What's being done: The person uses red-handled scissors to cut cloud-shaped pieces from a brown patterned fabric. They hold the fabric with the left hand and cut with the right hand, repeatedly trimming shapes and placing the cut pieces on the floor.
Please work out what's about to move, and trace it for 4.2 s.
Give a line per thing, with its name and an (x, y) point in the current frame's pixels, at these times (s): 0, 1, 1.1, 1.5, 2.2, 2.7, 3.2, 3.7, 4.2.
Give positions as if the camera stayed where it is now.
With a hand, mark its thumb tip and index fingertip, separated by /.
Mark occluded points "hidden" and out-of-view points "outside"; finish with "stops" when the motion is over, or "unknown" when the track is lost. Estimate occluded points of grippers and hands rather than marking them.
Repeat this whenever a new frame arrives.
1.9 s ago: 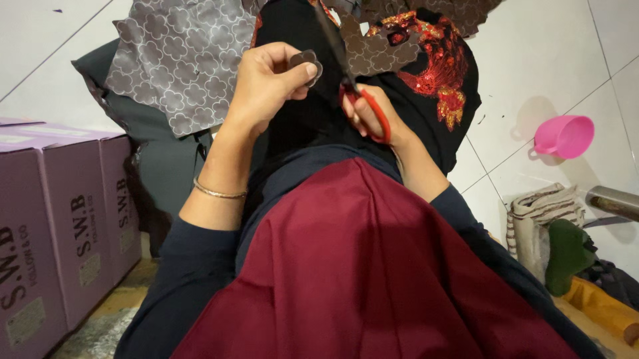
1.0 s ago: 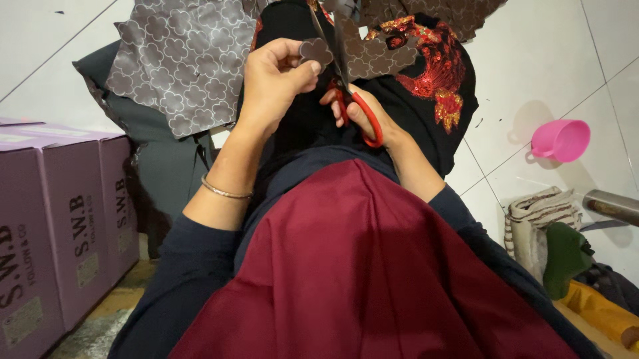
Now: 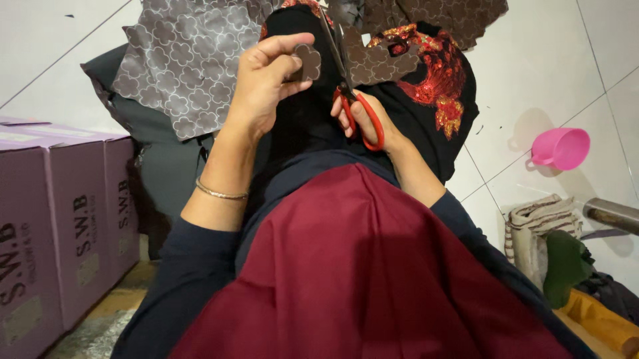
red-handled scissors: (346, 90) (364, 127) (364, 128) (365, 131) (361, 136) (358, 134) (368, 99) (371, 104) (375, 107)
small brown cloud-shaped cutout: (306, 63) (253, 3) (252, 2) outside outside outside (319, 36) (330, 61) (328, 62)
left hand: (296, 60)/(308, 40) (270, 15)/outside (272, 16)/outside (270, 17)/outside (270, 16)/outside outside (334, 53)/outside (343, 69)/outside (343, 70)/outside
right hand: (349, 96)/(329, 108) (355, 173)/(351, 143) (355, 177)/(354, 145) (357, 181)/(356, 153) (366, 181)/(364, 166) (370, 179)/(350, 161) (385, 153)/(334, 112) (395, 150)/(342, 116) (398, 151)/(352, 135)

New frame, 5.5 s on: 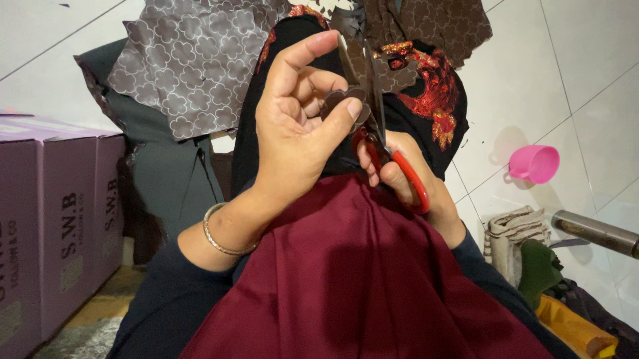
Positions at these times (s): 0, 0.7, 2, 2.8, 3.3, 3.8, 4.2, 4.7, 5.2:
red-handled scissors: (377, 139) (380, 147) (401, 159) (416, 157) (414, 156) (411, 154) (407, 166) (451, 161) (445, 166)
small brown cloud-shaped cutout: (345, 107) (349, 118) (359, 144) (351, 134) (351, 135) (350, 131) (353, 135) (252, 69) hidden
left hand: (354, 106)/(329, 46) (359, 119)/(331, 64) (367, 150)/(348, 98) (356, 148)/(341, 87) (356, 142)/(345, 79) (356, 139)/(345, 75) (358, 144)/(357, 78) (270, 58)/(267, 42) unknown
right hand: (396, 176)/(370, 168) (399, 181)/(367, 169) (402, 193)/(391, 165) (426, 195)/(421, 173) (421, 188)/(435, 176) (414, 181)/(426, 177) (421, 195)/(409, 188) (437, 182)/(448, 164) (428, 183)/(440, 172)

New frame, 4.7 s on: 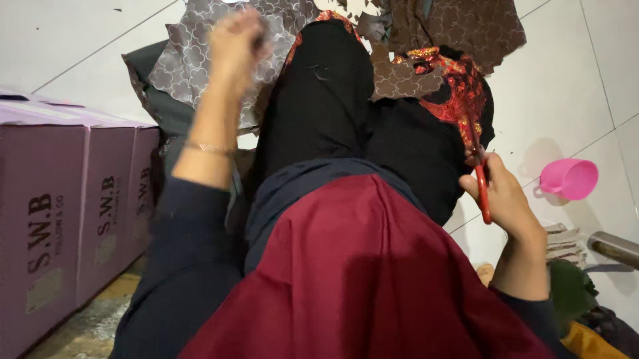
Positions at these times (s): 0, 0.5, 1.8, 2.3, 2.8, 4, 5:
red-handled scissors: (477, 158) (470, 164) (526, 103) (513, 98) (456, 107) (415, 156) (421, 161)
brown patterned fabric sheet: (403, 77) (403, 77) (416, 57) (386, 59) (337, 56) (333, 75) (337, 71)
right hand: (460, 180)/(473, 160) (449, 181)/(463, 171) (456, 108)/(467, 73) (448, 105)/(457, 78) (409, 131)/(410, 113) (425, 197)/(397, 173) (431, 202)/(409, 185)

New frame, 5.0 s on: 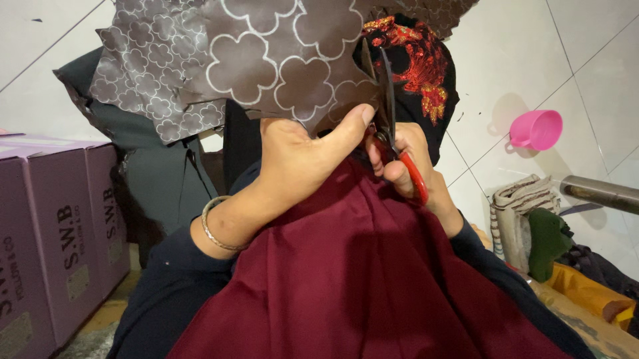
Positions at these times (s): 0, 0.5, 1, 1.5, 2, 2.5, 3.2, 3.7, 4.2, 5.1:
red-handled scissors: (387, 138) (388, 139) (394, 136) (390, 143) (392, 147) (396, 150) (391, 149) (387, 149) (386, 147) (383, 144)
brown patterned fabric sheet: (284, 55) (287, 52) (320, 31) (341, 34) (347, 36) (347, 39) (347, 43) (350, 43) (354, 44) (363, 35)
left hand: (363, 110)/(363, 112) (359, 113)/(357, 111) (335, 102)/(330, 62) (343, 109)/(341, 76) (349, 104)/(346, 91) (353, 105)/(350, 85) (358, 105)/(354, 84) (357, 106)/(353, 84) (355, 106)/(354, 80) (357, 111)/(363, 81)
right hand: (401, 178)/(381, 164) (402, 179)/(385, 165) (398, 170)/(377, 140) (392, 181)/(382, 156) (398, 189)/(383, 158) (402, 188)/(395, 163) (396, 188)/(386, 165) (394, 188)/(384, 170) (394, 185)/(380, 164) (396, 181)/(379, 165)

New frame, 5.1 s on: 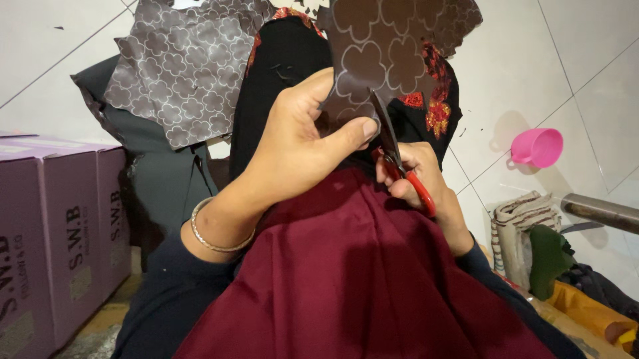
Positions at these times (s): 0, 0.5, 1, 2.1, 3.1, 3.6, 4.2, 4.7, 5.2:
red-handled scissors: (391, 157) (394, 158) (392, 156) (387, 142) (414, 149) (417, 153) (418, 158) (416, 160) (408, 154)
brown patterned fabric sheet: (380, 52) (390, 58) (388, 58) (386, 55) (371, 42) (392, 43) (387, 39) (396, 45) (396, 44)
left hand: (371, 124)/(379, 96) (380, 135)/(387, 106) (377, 135)/(386, 104) (367, 104)/(348, 61) (337, 80)/(341, 44) (347, 89)/(357, 49) (355, 97)/(364, 51) (364, 94)/(366, 49) (369, 92)/(361, 49)
right hand: (404, 194)/(385, 177) (408, 194)/(379, 171) (407, 192)/(382, 174) (395, 179)/(378, 170) (437, 183)/(402, 170) (443, 185)/(410, 179) (453, 171)/(412, 181) (438, 184)/(404, 190) (409, 176)/(397, 176)

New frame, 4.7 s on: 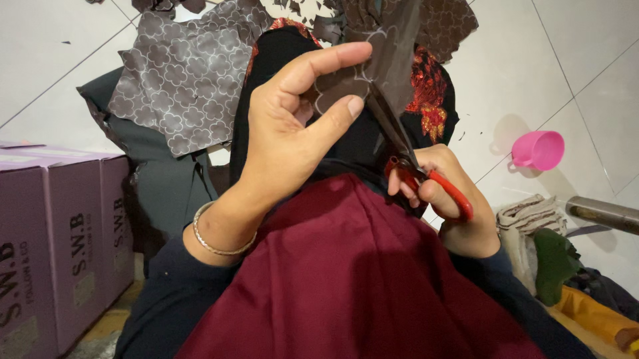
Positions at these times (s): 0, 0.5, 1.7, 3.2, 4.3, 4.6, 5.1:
brown patterned fabric sheet: (387, 55) (387, 54) (380, 58) (384, 61) (396, 82) (401, 85) (407, 86)
left hand: (357, 103)/(358, 59) (363, 100)/(352, 59) (358, 97)/(352, 45) (357, 102)/(354, 58) (358, 123)/(383, 69) (359, 129)/(385, 72) (362, 129)/(391, 73)
right hand: (431, 191)/(401, 196) (404, 182)/(395, 182) (450, 178)/(410, 190) (431, 190)/(388, 194) (441, 201)/(395, 176) (439, 201)/(411, 186) (440, 201)/(400, 186)

